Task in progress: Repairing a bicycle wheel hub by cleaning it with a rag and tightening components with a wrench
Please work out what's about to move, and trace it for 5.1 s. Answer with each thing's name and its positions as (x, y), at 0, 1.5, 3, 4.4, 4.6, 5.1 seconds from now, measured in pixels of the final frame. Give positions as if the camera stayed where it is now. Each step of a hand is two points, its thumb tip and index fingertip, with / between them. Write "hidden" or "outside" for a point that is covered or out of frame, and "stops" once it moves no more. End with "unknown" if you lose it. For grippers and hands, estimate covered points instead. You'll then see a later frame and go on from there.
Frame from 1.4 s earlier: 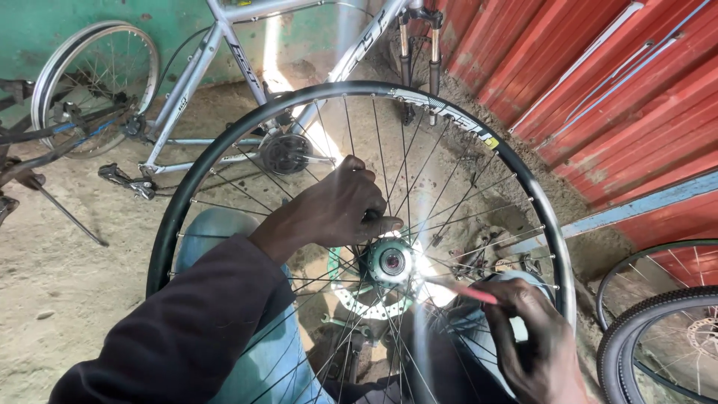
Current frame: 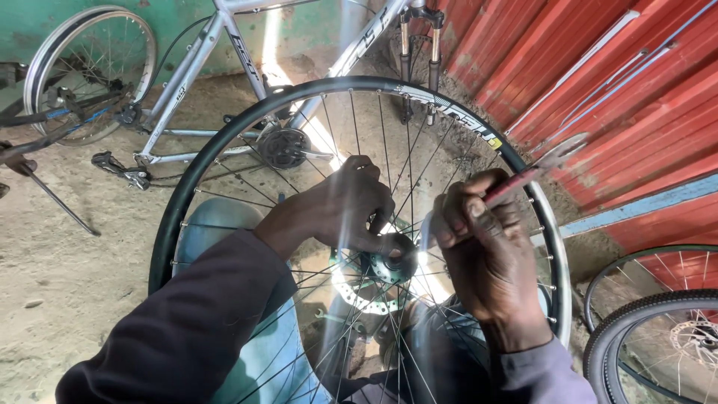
open-ended wrench with red handle: (507, 189) (527, 205) (544, 259) (529, 266) (523, 271) (625, 278)
left hand: (396, 254)/(368, 236) (387, 249)/(385, 221) (358, 225)/(361, 215) (379, 235)/(339, 255) (379, 236)/(338, 254) (368, 229)/(346, 238)
right hand: (470, 205)/(470, 200) (553, 194)/(508, 197) (545, 230)/(516, 281) (518, 244)/(493, 289) (504, 249)/(483, 291) (617, 240)/(583, 284)

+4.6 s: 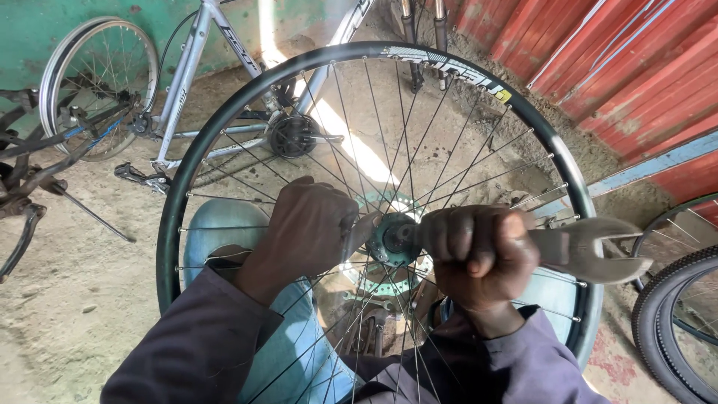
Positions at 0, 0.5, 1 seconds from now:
open-ended wrench with red handle: (527, 245) (656, 242) (623, 267)
left hand: (375, 219)/(334, 242) (363, 212)/(339, 225) (228, 159)/(191, 149)
right hand: (503, 222)/(485, 270) (644, 198)/(606, 252) (604, 251)/(613, 269)

